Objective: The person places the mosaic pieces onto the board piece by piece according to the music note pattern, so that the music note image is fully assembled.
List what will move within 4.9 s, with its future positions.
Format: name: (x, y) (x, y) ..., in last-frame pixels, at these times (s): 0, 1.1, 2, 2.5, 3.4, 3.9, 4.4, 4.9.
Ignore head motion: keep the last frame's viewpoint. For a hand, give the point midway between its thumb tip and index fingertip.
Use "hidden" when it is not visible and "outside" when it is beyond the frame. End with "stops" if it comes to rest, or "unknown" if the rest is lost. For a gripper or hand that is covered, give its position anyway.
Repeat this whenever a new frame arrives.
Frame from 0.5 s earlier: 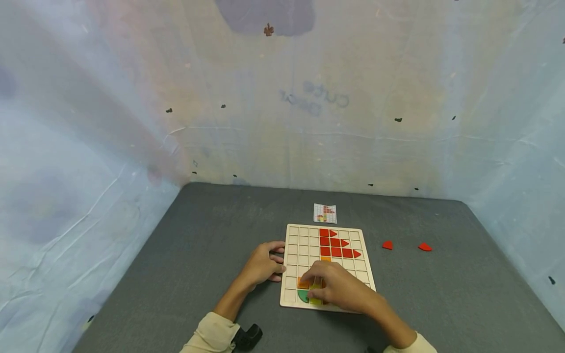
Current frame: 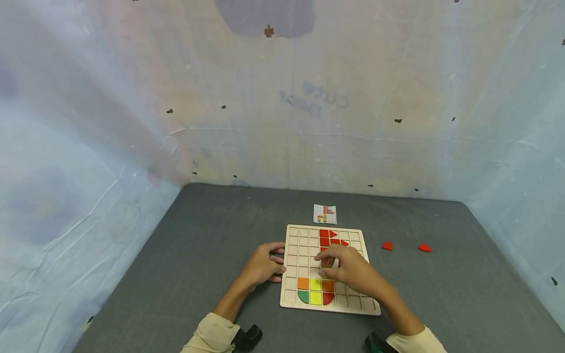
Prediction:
red quarter-circle mosaic piece: (388, 246) hidden (388, 245) (388, 248) (384, 247) (373, 244) (355, 247) (338, 253)
right hand: (314, 269) (361, 241) (383, 245) (385, 248) (379, 252) (367, 250) (350, 251) (333, 258)

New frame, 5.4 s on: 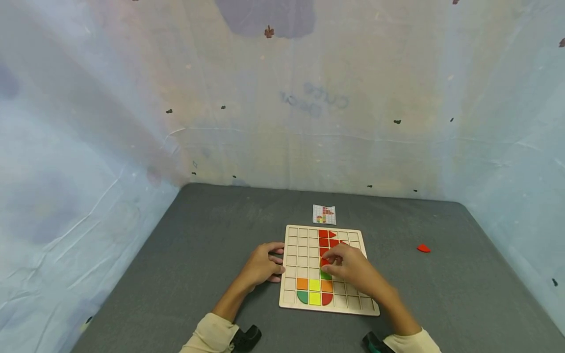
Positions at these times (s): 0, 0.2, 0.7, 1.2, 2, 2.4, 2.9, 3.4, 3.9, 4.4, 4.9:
red quarter-circle mosaic piece: (325, 262) (321, 265) (316, 269) (313, 272) stops
right hand: (319, 267) (316, 269) (310, 273) (310, 274) (327, 259) (352, 246) (380, 239) (402, 241) (417, 246) (420, 250) (417, 251)

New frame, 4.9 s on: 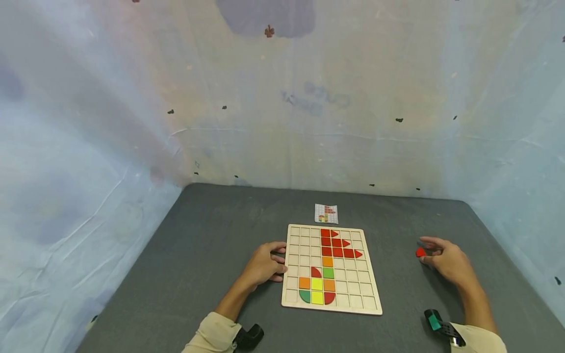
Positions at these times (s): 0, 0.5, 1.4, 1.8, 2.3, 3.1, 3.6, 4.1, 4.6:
red quarter-circle mosaic piece: (420, 253) (419, 254) (407, 249) (399, 245) (380, 245) (349, 252) (330, 258) (315, 264) (306, 269)
right hand: (420, 250) (418, 254) (406, 252) (396, 248) (376, 249) (344, 253) (327, 259) (312, 266) (302, 273)

